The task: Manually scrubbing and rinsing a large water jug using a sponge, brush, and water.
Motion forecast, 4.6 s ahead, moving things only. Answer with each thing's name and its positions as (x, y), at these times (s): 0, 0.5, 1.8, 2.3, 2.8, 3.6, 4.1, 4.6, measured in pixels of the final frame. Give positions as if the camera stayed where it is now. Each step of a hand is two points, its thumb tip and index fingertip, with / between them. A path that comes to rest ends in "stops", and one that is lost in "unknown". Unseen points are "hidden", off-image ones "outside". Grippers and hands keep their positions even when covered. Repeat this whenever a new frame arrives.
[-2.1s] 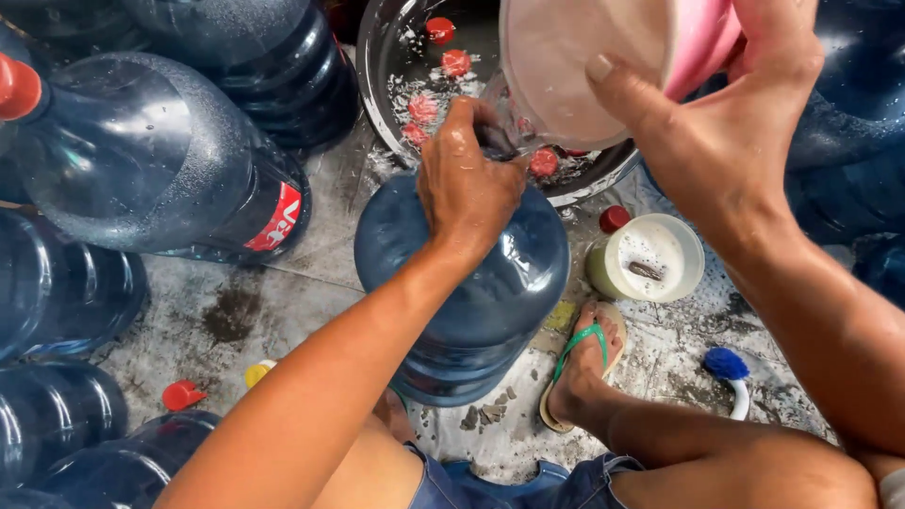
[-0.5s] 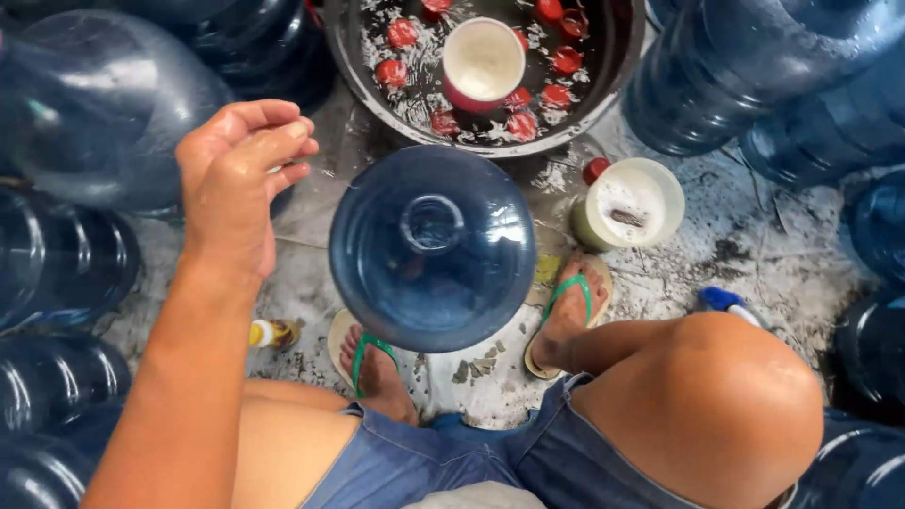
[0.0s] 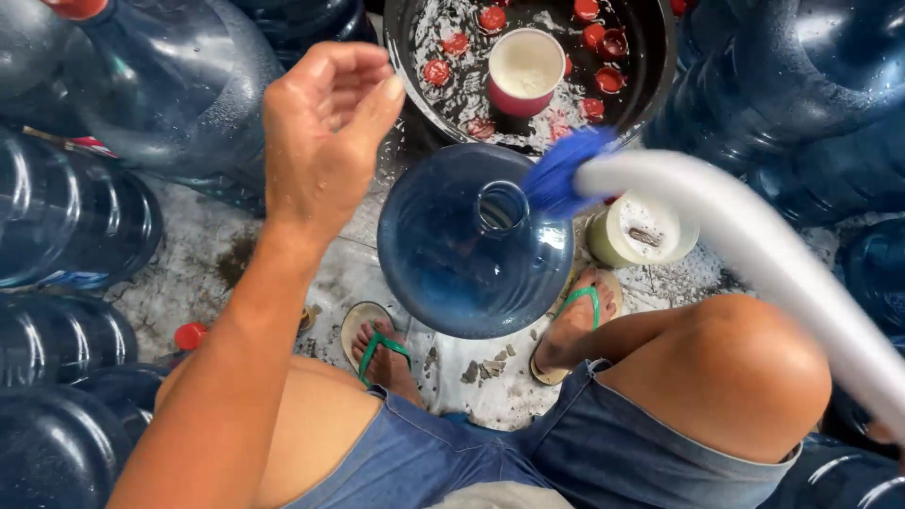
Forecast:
large blue uncapped water jug: (474, 243) (474, 243) (473, 264) (477, 239) (454, 234) (444, 239) stops
long white brush with blue bristles: (745, 284) (734, 262) hidden (678, 282) (606, 261) (619, 226) (622, 197) (617, 202)
left hand: (398, 94)/(389, 66) (672, 154)/(677, 79) (526, 266)/(526, 217) (599, 274)/(615, 236) (571, 254)/(573, 232) (543, 223)/(519, 207) (539, 229)/(526, 207) (535, 224)/(528, 198)

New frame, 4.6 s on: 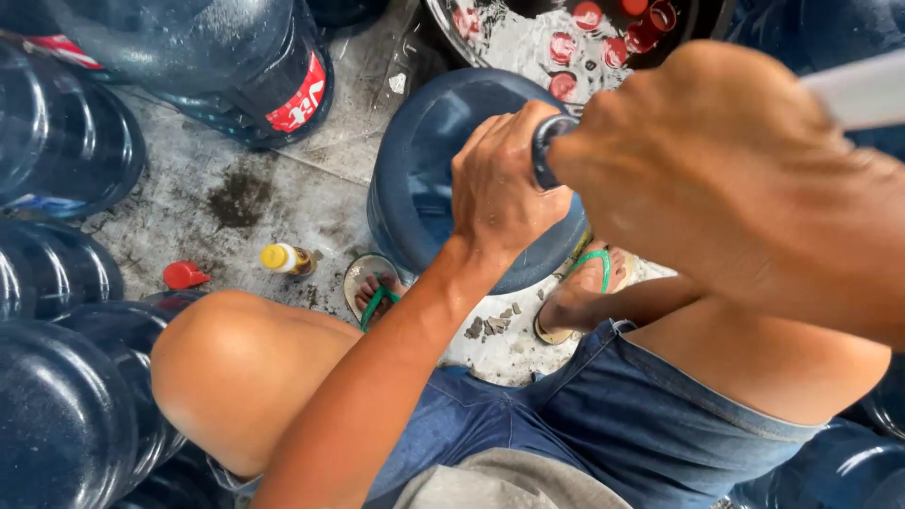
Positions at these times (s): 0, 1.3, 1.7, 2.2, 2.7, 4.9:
large blue uncapped water jug: (450, 184) (469, 189) (482, 196) (461, 189) (459, 184) (478, 191)
long white brush with blue bristles: (672, 130) (655, 185) (695, 197) (625, 165) (677, 169) (761, 28)
left hand: (559, 165)/(558, 132) (603, 194)/(609, 161) (636, 205)/(641, 164) (597, 176)/(589, 160) (593, 171)/(573, 150) (572, 178)/(544, 146)
right hand: (564, 318)/(687, 204) (738, 203)/(719, 201) (751, 212)/(770, 234) (690, 199)/(709, 198) (564, 315)/(658, 218) (604, 148)/(618, 159)

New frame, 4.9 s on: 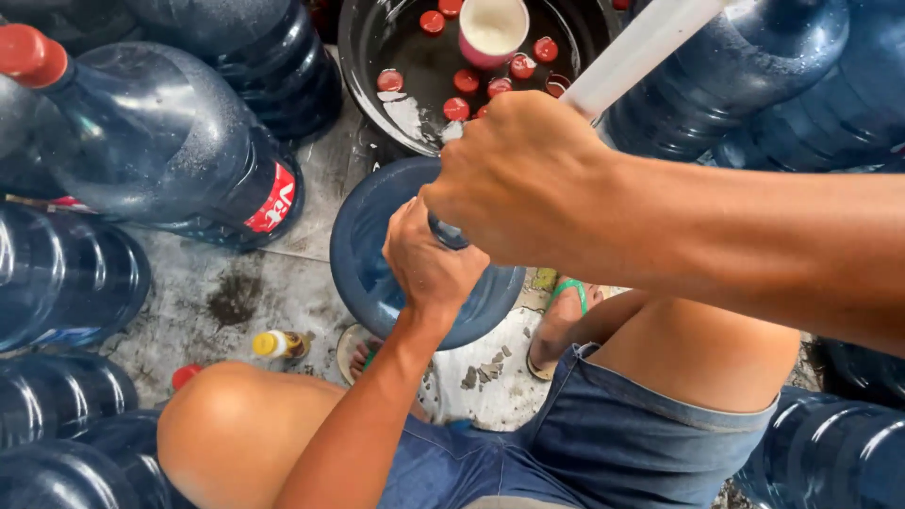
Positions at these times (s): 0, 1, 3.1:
large blue uncapped water jug: (417, 257) (416, 248) (413, 236)
long white brush with blue bristles: (587, 96) (657, 154) (788, 66)
left hand: (493, 229)/(461, 210) (485, 221)/(459, 191) (455, 191)/(450, 171)
right hand: (503, 205)/(516, 211) (796, 219)/(806, 205) (826, 148)/(811, 149)

